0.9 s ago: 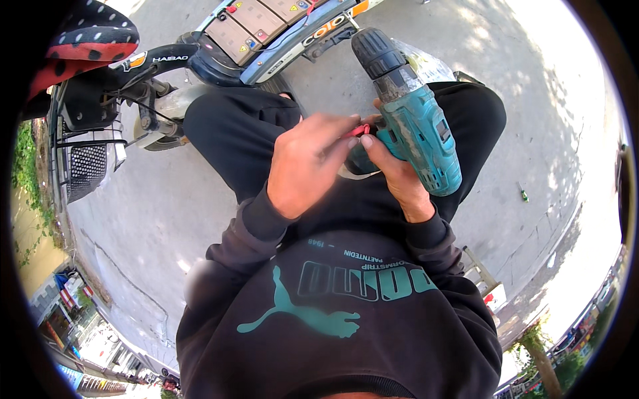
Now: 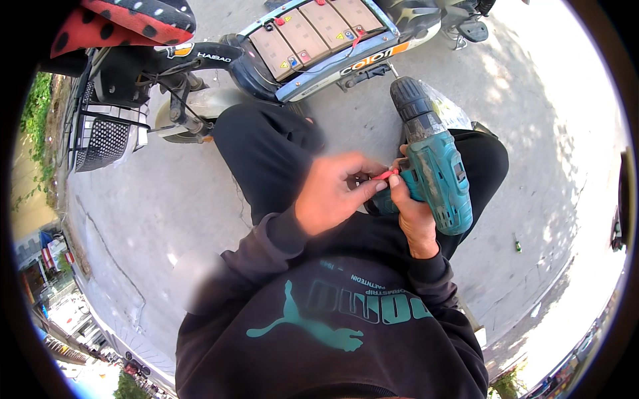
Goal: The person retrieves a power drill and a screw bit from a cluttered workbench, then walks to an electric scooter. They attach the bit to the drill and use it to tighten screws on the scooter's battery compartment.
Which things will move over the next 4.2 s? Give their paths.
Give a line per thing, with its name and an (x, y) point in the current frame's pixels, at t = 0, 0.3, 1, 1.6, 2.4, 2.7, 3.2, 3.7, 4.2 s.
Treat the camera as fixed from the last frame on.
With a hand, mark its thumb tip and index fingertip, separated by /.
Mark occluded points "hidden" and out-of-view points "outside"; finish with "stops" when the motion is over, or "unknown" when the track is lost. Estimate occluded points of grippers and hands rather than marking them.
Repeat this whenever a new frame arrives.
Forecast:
teal cordless drill: (432, 165) (420, 125) (391, 60) (379, 76) (385, 74) (381, 72) (381, 74) (346, 36) (319, 17)
short battery cable with red connector: (384, 176) (379, 139) (311, 64) (323, 61) (329, 60) (328, 59) (328, 60) (318, 61) (311, 56)
left hand: (379, 184)/(381, 173) (379, 143)/(380, 137) (310, 65)/(315, 62) (318, 62)/(324, 56) (324, 61)/(329, 56) (323, 62)/(328, 56) (324, 64)/(329, 58) (320, 62)/(319, 57) (315, 59)/(315, 58)
right hand: (389, 180)/(404, 151) (389, 133)/(398, 117) (370, 79)/(373, 71) (366, 82)/(367, 82) (367, 92)/(371, 89) (365, 93)/(370, 90) (369, 94)/(370, 85) (348, 58)/(354, 49) (328, 39)/(340, 35)

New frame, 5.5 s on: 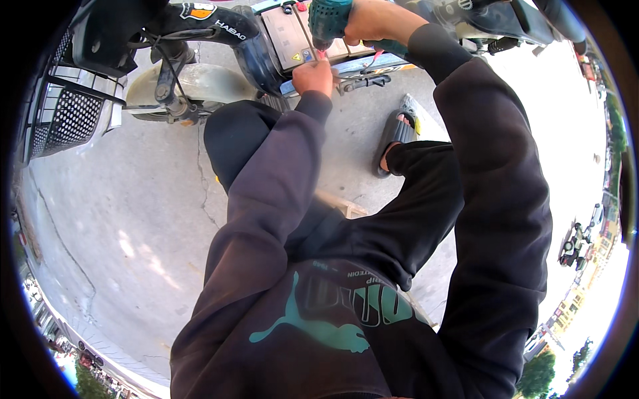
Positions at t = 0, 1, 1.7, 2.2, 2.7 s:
teal cordless drill: (329, 18) (329, 18) (332, 17) (297, 15) (299, 25)
left hand: (325, 59)/(329, 66) (324, 59)/(330, 67) (323, 61)/(326, 70) (320, 24)/(293, 6) (331, 34)/(297, 10)
right hand: (352, 37)/(359, 33) (354, 39)/(362, 37) (362, 32)/(357, 23) (346, 19)/(334, 11) (343, 21)/(333, 15)

